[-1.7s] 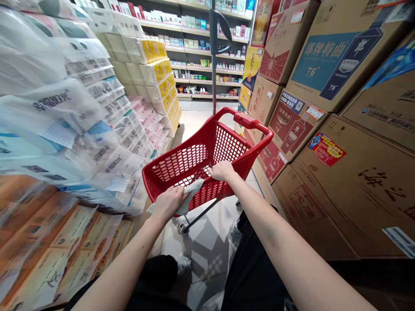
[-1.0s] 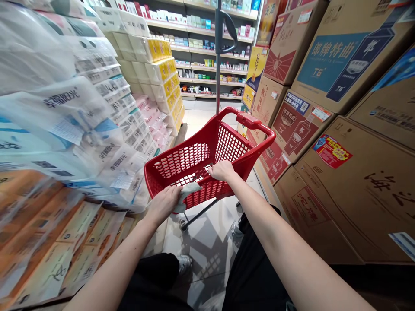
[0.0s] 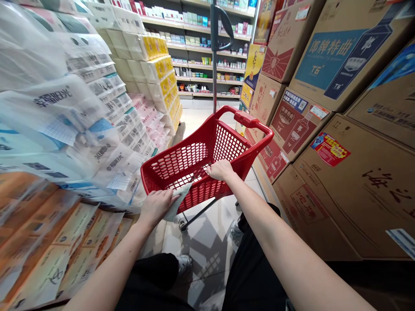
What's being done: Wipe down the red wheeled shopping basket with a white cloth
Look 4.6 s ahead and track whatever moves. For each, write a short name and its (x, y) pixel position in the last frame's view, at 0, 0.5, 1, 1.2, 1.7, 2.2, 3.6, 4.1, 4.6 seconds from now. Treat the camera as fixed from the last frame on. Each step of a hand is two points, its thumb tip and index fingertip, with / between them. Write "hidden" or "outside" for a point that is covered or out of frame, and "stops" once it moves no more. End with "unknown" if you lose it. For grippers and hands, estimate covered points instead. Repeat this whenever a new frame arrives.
white cloth: (176, 200) (171, 208) (173, 207) (173, 207) (171, 205) (168, 206) (174, 210) stops
left hand: (178, 196)/(171, 199) (178, 185)/(174, 194) (175, 202)/(175, 202) (174, 201)/(173, 203) (175, 198)/(171, 200) (169, 201)/(168, 200) (175, 202)/(170, 207) (166, 191)/(169, 201) (171, 206)/(167, 209)
right hand: (208, 167)/(213, 171) (210, 168)/(215, 171) (209, 170)/(216, 174) (209, 171)/(216, 175) (207, 170)/(213, 174) (196, 175)/(205, 178) (202, 174)/(209, 177) (200, 172)/(206, 175) (200, 171)/(207, 175)

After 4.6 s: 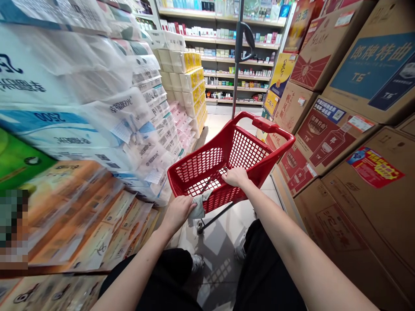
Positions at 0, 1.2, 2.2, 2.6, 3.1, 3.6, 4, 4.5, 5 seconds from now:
red wheeled shopping basket: (226, 165) (227, 167) (231, 160) (230, 156) (229, 159) (230, 163) (230, 166) stops
white cloth: (196, 207) (199, 204) (211, 199) (208, 193) (208, 203) (206, 205) (212, 207) (204, 209) (205, 211)
left hand: (196, 204)/(192, 206) (201, 188)/(196, 194) (211, 195)/(206, 195) (201, 199)/(205, 193) (205, 202)/(202, 201) (205, 203)/(203, 204) (212, 205)/(209, 205) (193, 217)/(201, 210) (197, 214)/(202, 211)
right hand: (224, 174)/(229, 178) (227, 176)/(230, 177) (224, 172)/(229, 175) (224, 172)/(228, 174) (222, 176)/(226, 178) (223, 178)/(229, 180) (226, 178)/(232, 180) (220, 181)/(228, 184) (223, 180)/(230, 184)

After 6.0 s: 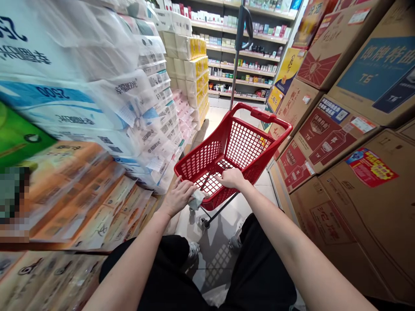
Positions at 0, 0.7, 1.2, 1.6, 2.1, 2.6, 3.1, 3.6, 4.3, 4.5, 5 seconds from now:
red wheeled shopping basket: (229, 159) (231, 152) (225, 152) (222, 153) (224, 154) (228, 155) (230, 156) (229, 154) (234, 155) stops
white cloth: (196, 199) (223, 192) (205, 189) (208, 191) (202, 188) (212, 194) (213, 192) (206, 185) (211, 183) (213, 183) (214, 172)
left hand: (194, 196)/(197, 189) (223, 188)/(220, 185) (201, 185)/(204, 183) (211, 189)/(212, 189) (202, 188)/(207, 185) (210, 188)/(210, 190) (205, 192)/(214, 187) (200, 181)/(200, 169) (209, 181)/(203, 179) (211, 181)/(206, 181) (214, 167)/(209, 167)
right hand: (216, 176)/(224, 180) (230, 173)/(233, 176) (238, 171)/(237, 169) (233, 174)/(232, 172) (236, 173)/(234, 175) (244, 177)/(242, 179) (240, 176)/(241, 182) (235, 174)/(238, 181) (230, 175)/(232, 182) (222, 182)/(225, 189) (224, 184)/(229, 190)

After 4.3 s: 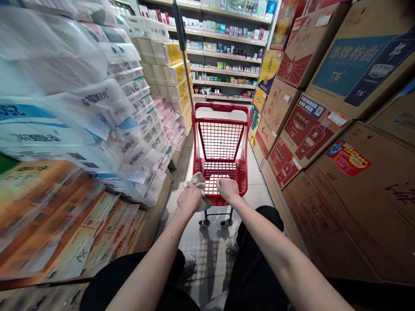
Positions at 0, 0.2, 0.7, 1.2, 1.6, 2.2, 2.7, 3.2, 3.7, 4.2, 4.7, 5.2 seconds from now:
red wheeled shopping basket: (220, 159) (222, 160) (223, 158) (221, 159) (220, 159) (218, 159) (214, 159) (214, 158) (214, 159) (214, 159) (213, 156) (210, 154)
white cloth: (199, 190) (202, 190) (202, 178) (203, 187) (200, 182) (207, 186) (203, 187) (184, 170) (193, 170) (200, 179) (207, 188) (211, 189)
left hand: (196, 189)/(191, 187) (199, 188)/(194, 188) (201, 174)/(196, 174) (201, 187)/(197, 185) (199, 178)/(194, 177) (203, 180)/(199, 179) (199, 178)/(194, 177) (179, 165)/(172, 161) (202, 178)/(197, 182) (206, 182)/(200, 186) (209, 194)/(211, 181) (213, 196)/(220, 192)
right hand: (218, 179)/(221, 186) (210, 188)/(215, 194) (213, 190)/(219, 195) (211, 190)/(217, 194) (211, 192)/(217, 196) (219, 192)/(226, 197) (219, 197)/(226, 201) (220, 195)/(227, 199) (220, 195)/(228, 199) (224, 196)/(230, 200) (223, 188)/(228, 193) (225, 186)/(229, 190)

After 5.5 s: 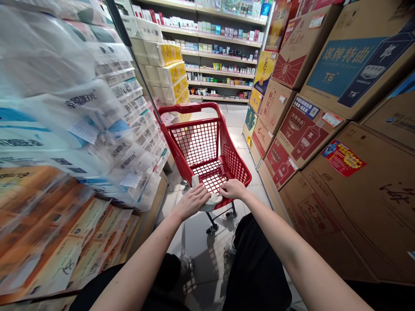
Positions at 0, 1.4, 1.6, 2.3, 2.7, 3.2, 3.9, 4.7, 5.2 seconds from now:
red wheeled shopping basket: (205, 156) (204, 158) (205, 159) (205, 161) (201, 159) (194, 161) (194, 163) (202, 165) (205, 166)
white cloth: (206, 196) (209, 189) (204, 182) (216, 187) (212, 186) (194, 184) (179, 184) (188, 184) (184, 185)
left hand: (205, 199)/(211, 197) (207, 182)/(212, 180) (202, 175)/(205, 174) (213, 177)/(213, 176) (206, 175)/(207, 174) (191, 173)/(192, 175) (175, 171)/(178, 170) (186, 170)/(185, 172) (178, 173)/(186, 169)
right hand: (221, 190)/(225, 194) (230, 184)/(238, 192) (236, 183)/(242, 191) (232, 181)/(236, 189) (233, 184)/(241, 186) (229, 183)/(238, 187) (227, 182)/(237, 184) (212, 172)/(222, 180) (219, 173)/(226, 181)

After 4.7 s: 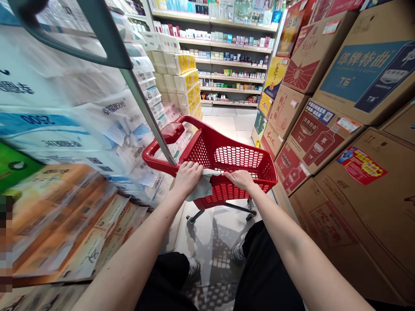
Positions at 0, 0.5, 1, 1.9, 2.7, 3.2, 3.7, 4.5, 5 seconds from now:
red wheeled shopping basket: (215, 167) (218, 168) (220, 167) (228, 167) stops
white cloth: (202, 185) (198, 185) (201, 185) (190, 175) (187, 175) (191, 172) (195, 173) (196, 173) (199, 174)
left hand: (200, 171)/(200, 173) (194, 174)/(201, 171) (200, 173)/(202, 173) (175, 159)/(174, 155) (195, 173)/(196, 171) (203, 166)/(194, 167) (203, 170)/(195, 159) (203, 170)/(198, 163) (203, 172)/(200, 167)
right hand: (224, 174)/(233, 182) (231, 175)/(237, 184) (236, 174)/(241, 182) (246, 173)/(250, 180) (249, 175)/(253, 180) (247, 171)/(249, 178) (218, 167)/(222, 177) (221, 167)/(224, 177) (221, 167)/(225, 177)

